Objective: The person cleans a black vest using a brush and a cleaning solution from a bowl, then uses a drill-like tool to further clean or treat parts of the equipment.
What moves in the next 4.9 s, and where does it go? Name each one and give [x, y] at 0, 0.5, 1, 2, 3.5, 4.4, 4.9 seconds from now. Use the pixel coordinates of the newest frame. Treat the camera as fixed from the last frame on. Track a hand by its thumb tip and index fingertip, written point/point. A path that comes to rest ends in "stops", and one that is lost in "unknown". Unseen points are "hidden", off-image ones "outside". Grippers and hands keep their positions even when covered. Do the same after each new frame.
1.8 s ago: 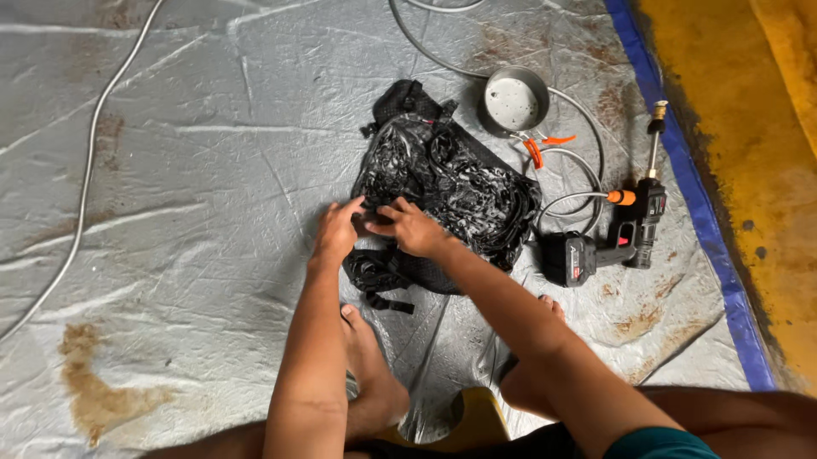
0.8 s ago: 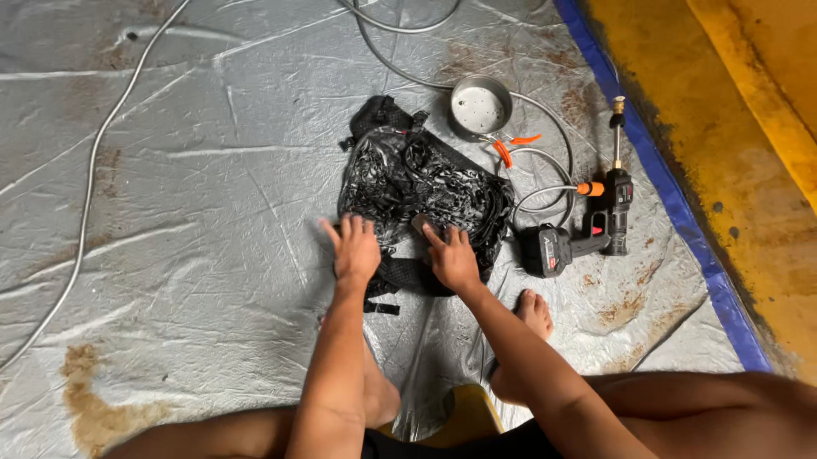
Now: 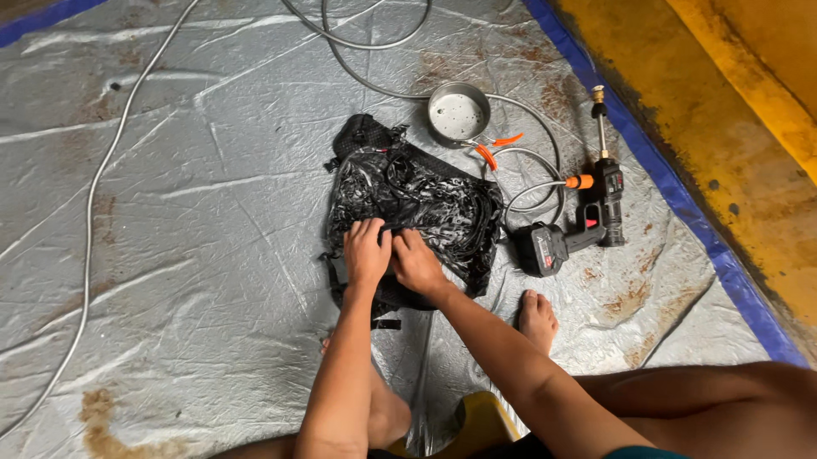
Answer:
brown scrub brush: [400, 250] [406, 251] [401, 234] [427, 181] [405, 176] [417, 194] [399, 183]
left hand: [387, 232]/[384, 228] [379, 242]/[379, 225] [382, 228]/[378, 223] [387, 217]/[394, 201] [392, 248]/[364, 214] [385, 190]/[380, 192] [391, 194]/[385, 193]
right hand: [390, 257]/[394, 248] [394, 253]/[413, 245] [393, 243]/[407, 226] [431, 198]/[440, 176] [409, 194]/[417, 174] [420, 212]/[431, 195] [387, 192]/[391, 173]

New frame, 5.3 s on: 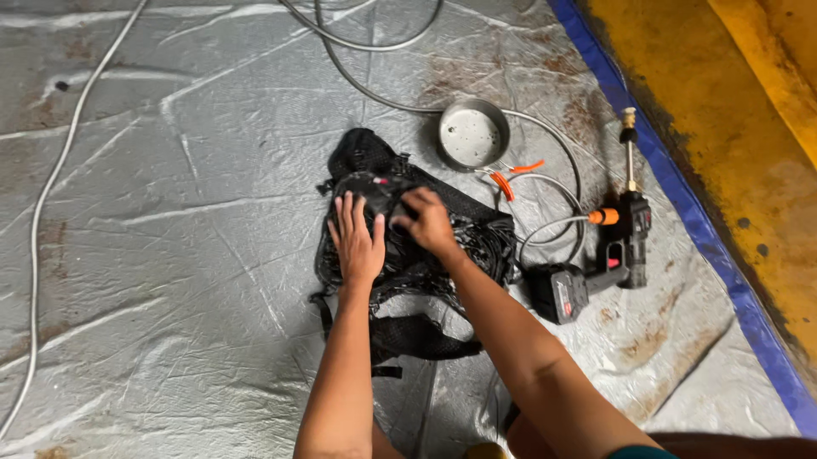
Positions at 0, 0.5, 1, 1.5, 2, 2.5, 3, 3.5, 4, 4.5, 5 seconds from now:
black mesh vest: [411, 242] [410, 246] [415, 254] [416, 256] [415, 256] [414, 255] [413, 257] [415, 257] [409, 254] [407, 270] [414, 272]
brown scrub brush: [406, 212] [450, 208] [395, 200] [386, 219] [411, 208] [390, 207] [377, 208] [387, 227] [444, 255] [456, 292] [459, 296]
left hand: [379, 216]/[363, 197] [386, 249]/[383, 233] [398, 286]/[382, 239] [402, 285]/[380, 236] [408, 256]/[380, 207] [403, 252]/[369, 202] [387, 248]/[366, 219] [387, 272]/[362, 246] [384, 269]/[359, 241] [444, 311]/[428, 278] [446, 332]/[424, 298]
right hand: [394, 218]/[399, 197] [449, 226]/[466, 209] [401, 221]/[394, 203] [396, 233]/[382, 224] [418, 233]/[413, 213] [397, 229]/[392, 210] [388, 229]/[378, 214] [400, 245]/[385, 231] [444, 278]/[438, 256] [450, 301]/[453, 277] [454, 310]/[457, 284]

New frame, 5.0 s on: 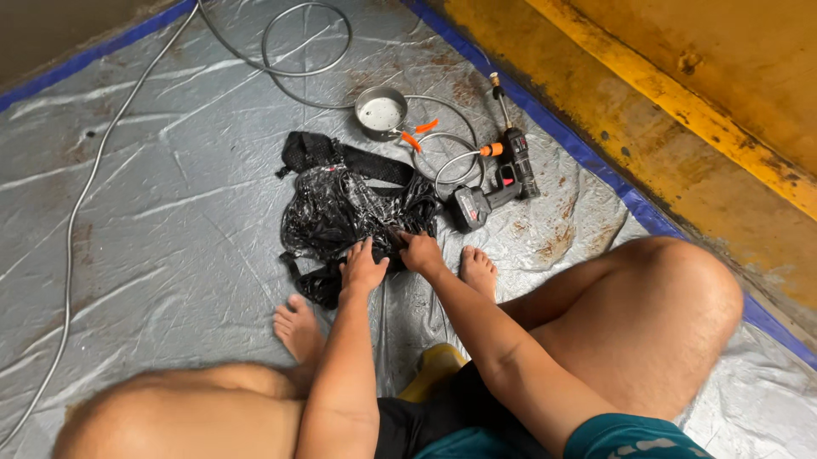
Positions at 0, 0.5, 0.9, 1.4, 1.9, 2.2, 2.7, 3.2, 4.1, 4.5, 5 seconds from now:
black mesh vest: [354, 214] [355, 214] [349, 214] [347, 217] [346, 215] [346, 212] [344, 216] [347, 216] [340, 212] [338, 215] [334, 208]
brown scrub brush: [402, 240] [394, 229] [387, 182] [388, 185] [391, 210] [412, 206] [388, 239] [403, 225] [403, 226] [408, 228] [419, 219]
left hand: [387, 256]/[369, 238] [400, 248]/[386, 239] [350, 222]/[338, 203] [346, 217]/[336, 197] [351, 225]/[341, 205] [408, 243]/[404, 236] [383, 263]/[374, 240] [384, 262]/[375, 243] [402, 257]/[393, 231] [405, 245]/[388, 232] [403, 194]/[397, 198]
right hand: [399, 250]/[400, 232] [399, 248]/[393, 230] [396, 207]/[388, 185] [398, 208]/[391, 189] [401, 231]/[393, 210] [416, 227]/[420, 204] [407, 252]/[391, 237] [415, 242]/[402, 223] [405, 249]/[404, 221] [414, 247]/[414, 227] [412, 226]/[426, 199]

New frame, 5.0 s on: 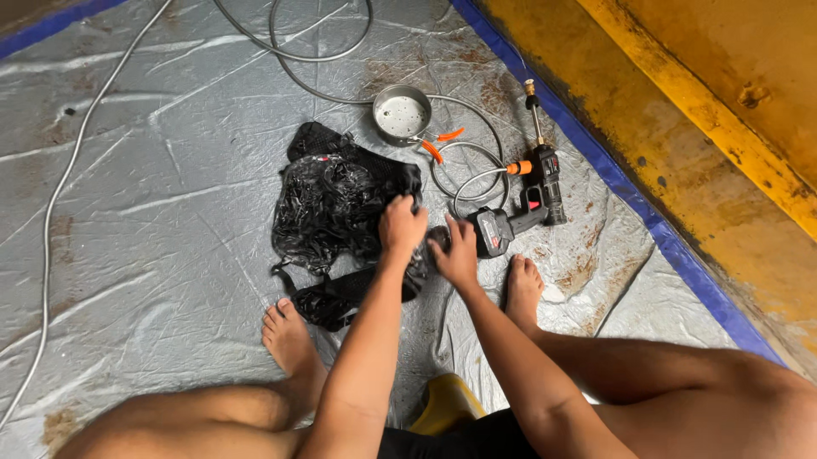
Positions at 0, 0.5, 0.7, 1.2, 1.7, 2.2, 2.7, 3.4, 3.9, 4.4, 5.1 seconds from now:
black mesh vest: [345, 214] [368, 213] [390, 201] [351, 188] [359, 188] [351, 181] [353, 185] stops
brown scrub brush: [439, 240] [439, 257] [439, 257] [439, 257] [433, 243] [433, 246] [419, 207] [424, 215] [370, 262] [371, 265] [403, 229]
left hand: [422, 209]/[415, 212] [396, 169]/[379, 171] [340, 144]/[322, 144] [312, 216]/[285, 230] [368, 231]/[350, 232] [360, 242]/[326, 214] [395, 266]/[391, 233] [376, 271]/[388, 238] [364, 244]/[364, 235] [364, 241]/[363, 231] [354, 266]/[360, 234]
right hand: [428, 243]/[446, 214] [403, 187]/[419, 123] [405, 180]/[411, 160] [422, 220]/[429, 209] [430, 242]/[429, 227] [426, 260]/[440, 233] [423, 229]/[429, 210] [423, 237]/[432, 222] [389, 278]/[381, 265] [388, 281]/[382, 268] [404, 252]/[413, 233]

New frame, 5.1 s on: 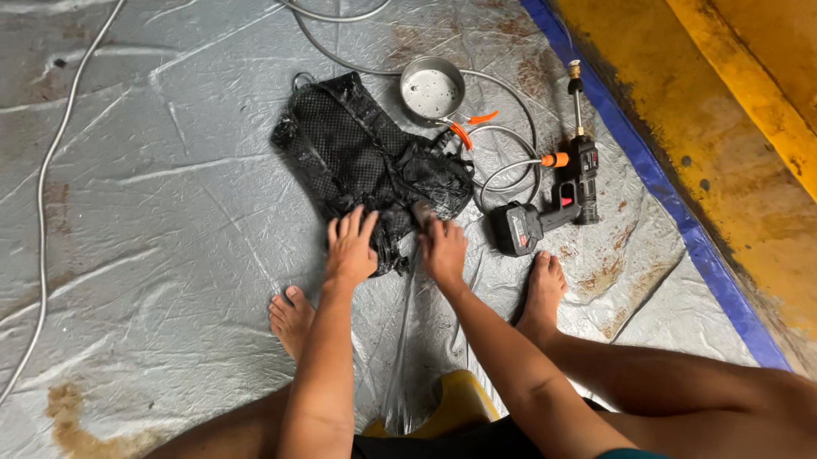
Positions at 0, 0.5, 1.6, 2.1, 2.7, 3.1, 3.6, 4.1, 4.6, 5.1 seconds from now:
brown scrub brush: [425, 217] [428, 209] [447, 194] [422, 221] [427, 212] [441, 204] [434, 202] [414, 221] [449, 201] [427, 217]
left hand: [367, 249]/[375, 215] [380, 241]/[381, 227] [382, 240]/[383, 228] [384, 247]/[387, 203] [382, 239]/[395, 215] [380, 239]/[395, 215] [379, 240]/[393, 216] [380, 239]/[393, 216] [378, 241]/[393, 216] [368, 205]/[352, 180]
right hand: [420, 236]/[431, 217] [432, 229]/[433, 213] [438, 212]/[454, 196] [417, 239]/[426, 221] [427, 233]/[438, 212] [442, 223]/[454, 206] [432, 223]/[444, 202] [421, 242]/[423, 215] [442, 219]/[460, 196] [429, 234]/[437, 210]

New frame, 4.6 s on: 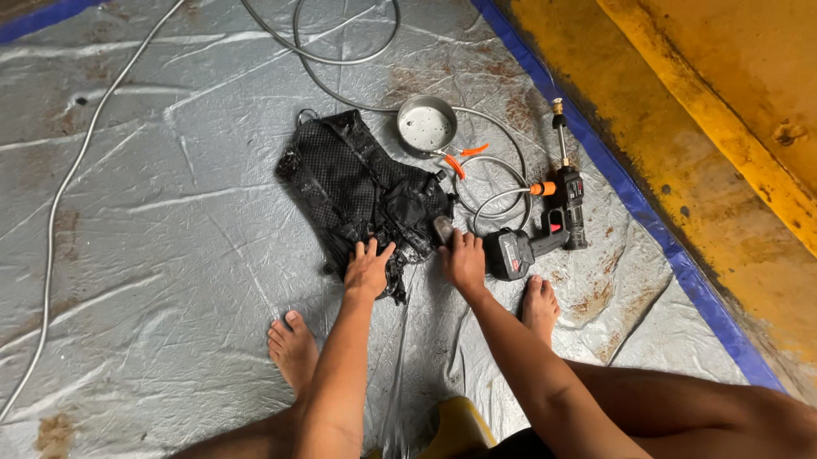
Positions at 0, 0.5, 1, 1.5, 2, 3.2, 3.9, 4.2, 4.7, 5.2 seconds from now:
black mesh vest: [363, 195] [360, 190] [363, 192] [366, 194] [371, 205] [366, 197] [367, 191] [368, 193] [370, 203] [369, 215]
brown scrub brush: [446, 232] [425, 247] [406, 250] [436, 254] [453, 269] [459, 281] stops
cordless pressure washer gun: [562, 215] [562, 215] [562, 215] [562, 215] [562, 215] [558, 214] [539, 206] [525, 137] [458, 157] [450, 161]
left hand: [378, 270]/[393, 246] [369, 236]/[354, 212] [386, 244]/[365, 212] [386, 258]/[372, 229] [392, 284]/[380, 245] [402, 222]/[394, 202] [434, 235]/[431, 212] [428, 228]/[424, 209] [376, 217]/[364, 202] [348, 170]/[334, 156]
right hand: [440, 249]/[456, 228] [427, 264]/[435, 241] [408, 266]/[417, 244] [432, 273]/[448, 254] [445, 282]/[457, 258] [508, 231]/[531, 236] [506, 227]/[525, 227] [495, 170]/[505, 170] [444, 192]/[454, 190] [454, 196]/[462, 185]

